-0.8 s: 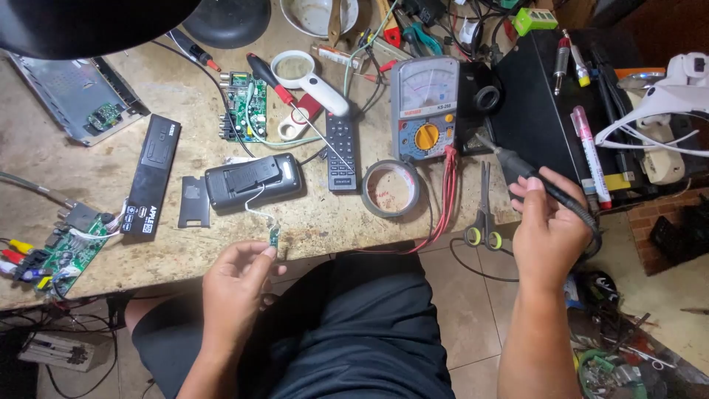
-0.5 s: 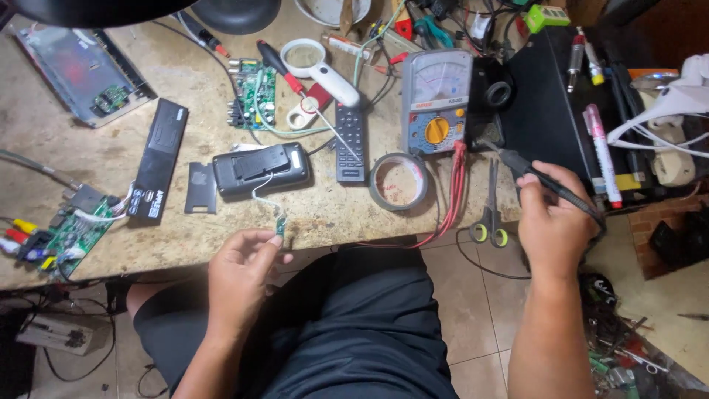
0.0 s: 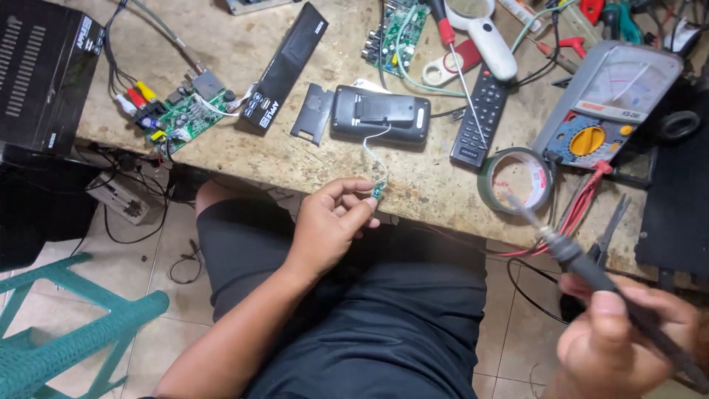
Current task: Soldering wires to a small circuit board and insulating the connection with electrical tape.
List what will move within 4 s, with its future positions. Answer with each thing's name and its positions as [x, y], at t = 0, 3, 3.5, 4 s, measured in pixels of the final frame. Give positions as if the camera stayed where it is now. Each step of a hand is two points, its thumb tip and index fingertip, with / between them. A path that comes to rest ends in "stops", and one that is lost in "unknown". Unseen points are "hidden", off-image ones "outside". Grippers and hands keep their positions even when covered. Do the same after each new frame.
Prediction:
left hand: [373, 201]/[374, 188] [131, 294]/[114, 279] [155, 262]/[178, 258] [170, 245]/[188, 233]

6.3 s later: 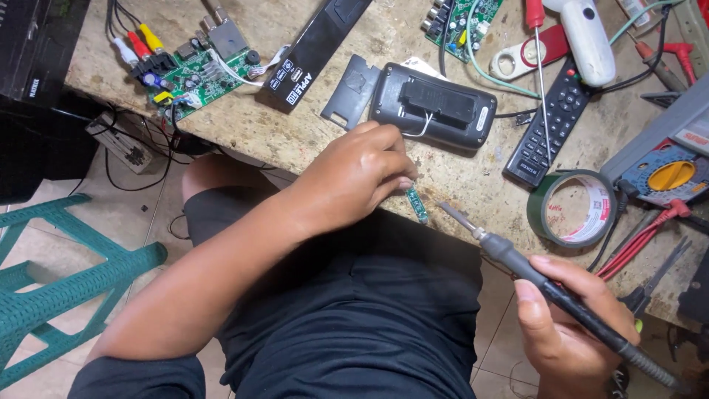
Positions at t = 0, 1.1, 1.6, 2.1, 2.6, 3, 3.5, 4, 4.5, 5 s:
soldering iron: [532, 276] [507, 269] [508, 269] [513, 277] [530, 283] [520, 287] [516, 289] [521, 290] [511, 287] [519, 282]
small narrow green circuit board: [417, 204] [420, 200] [420, 200] [420, 201] [426, 205] [431, 201] stops
right hand: [525, 281]/[543, 261] [491, 267]/[498, 250] [491, 266]/[498, 250] [497, 275]/[506, 259] [521, 287]/[538, 269] [517, 292]/[528, 276] [501, 291]/[524, 274] [505, 289]/[528, 273] [498, 286]/[519, 269] [503, 280]/[526, 265]

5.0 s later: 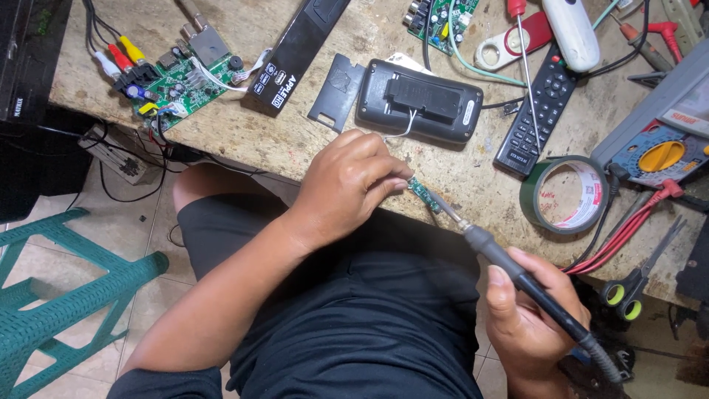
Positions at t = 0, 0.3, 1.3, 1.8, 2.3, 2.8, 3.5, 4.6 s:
soldering iron: [514, 272] [553, 276] [502, 268] [502, 267] [584, 300] outside outside outside
left hand: [407, 183]/[405, 176] [408, 183]/[405, 174] [408, 183]/[407, 174] [409, 181]/[409, 173] [412, 174]/[413, 163] [450, 162]/[454, 155] [423, 155]/[439, 146] [399, 106]/[413, 89]
right hand: [498, 270]/[520, 255] [536, 278]/[565, 263] [483, 266]/[505, 249] [483, 265]/[504, 248] [574, 301]/[587, 287] outside outside [455, 204]/[459, 188]

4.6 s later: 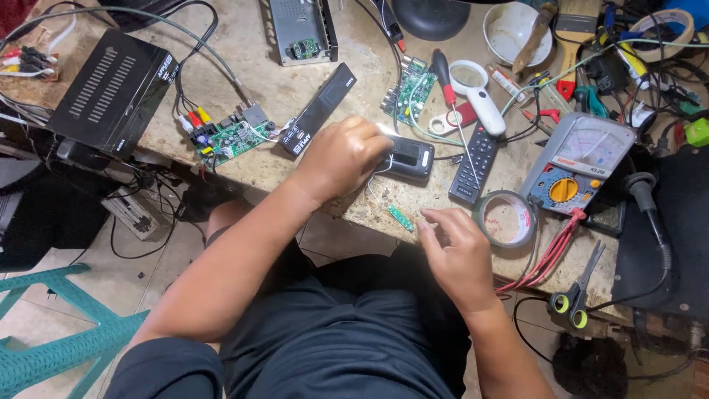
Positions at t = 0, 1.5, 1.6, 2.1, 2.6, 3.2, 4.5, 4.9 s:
small narrow green circuit board: [401, 218] [394, 209] [392, 207] [358, 177] [360, 167] [355, 164] [368, 176] [390, 168]
left hand: [378, 157]/[386, 146] [391, 218]/[391, 202] [387, 217]/[386, 199] [355, 184]/[355, 165] [349, 170]/[355, 156] [346, 168]/[344, 150] [355, 178]/[361, 166] [375, 164]/[387, 149]
right hand: [419, 222]/[421, 209] [400, 211]/[405, 210] [397, 212]/[401, 209] [414, 189]/[424, 171] [401, 185]/[401, 140] [407, 182]/[400, 147] stops

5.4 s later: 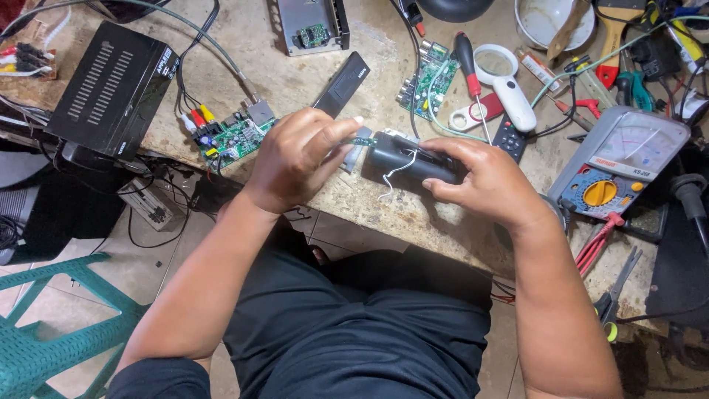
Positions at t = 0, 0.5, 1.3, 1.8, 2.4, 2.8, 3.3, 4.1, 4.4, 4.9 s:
small narrow green circuit board: [361, 142] [398, 169] [397, 168] [402, 159] [393, 152] [403, 157] [399, 177] [399, 157] stops
black handheld device with white wires: [412, 164] [416, 165] [417, 166] [413, 159] [403, 152] [406, 157] [407, 173] [397, 158] [394, 154] [392, 154]
flat black plastic cover: [423, 150] [428, 154] [418, 152] [403, 139] [403, 137] [404, 138] [412, 148] [407, 143] [404, 144] hidden
left hand: [349, 147]/[361, 125] [381, 169]/[400, 143] [386, 168]/[388, 158] [390, 163]/[391, 152] [390, 157]/[393, 140] [389, 160]/[394, 148] [383, 178]/[388, 170] [389, 167]/[390, 141] [390, 169]/[389, 143] [400, 163]/[398, 137]
right hand: [429, 183]/[422, 144] [427, 184]/[421, 144] [429, 188]/[423, 136] [401, 167]/[406, 154] [404, 161]/[406, 150] [430, 136]/[428, 131] [420, 188]/[426, 176] [412, 165]/[414, 154] stops

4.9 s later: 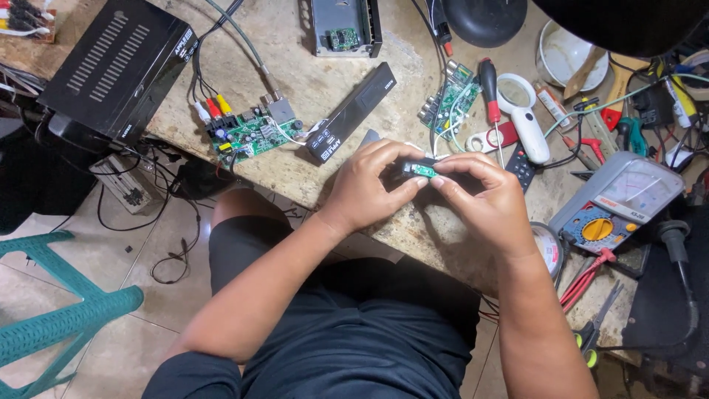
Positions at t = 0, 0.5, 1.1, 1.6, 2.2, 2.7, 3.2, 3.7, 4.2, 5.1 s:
small narrow green circuit board: [422, 171] [425, 169] [422, 158] [456, 156] [457, 230] [453, 265] [444, 292] [441, 303] [434, 302] [431, 307]
black handheld device with white wires: [414, 171] [417, 172] [420, 163] [434, 178] [431, 211] stops
left hand: [421, 181]/[423, 155] [420, 175]/[425, 159] [415, 176]/[421, 145] [409, 186]/[417, 146] [385, 221]/[409, 205] [456, 276]/[462, 250] [457, 303]/[462, 288] [453, 304]/[454, 298] [447, 303]/[447, 297] [445, 308]/[444, 305]
right hand: [436, 180]/[436, 168] [435, 179]/[434, 166] [438, 168]/[433, 162] [465, 161]/[461, 150] [476, 233]/[476, 218] [466, 265]/[463, 251] [443, 291]/[444, 296] [442, 298]/[442, 309] [437, 302]/[432, 299] [433, 306]/[432, 310]

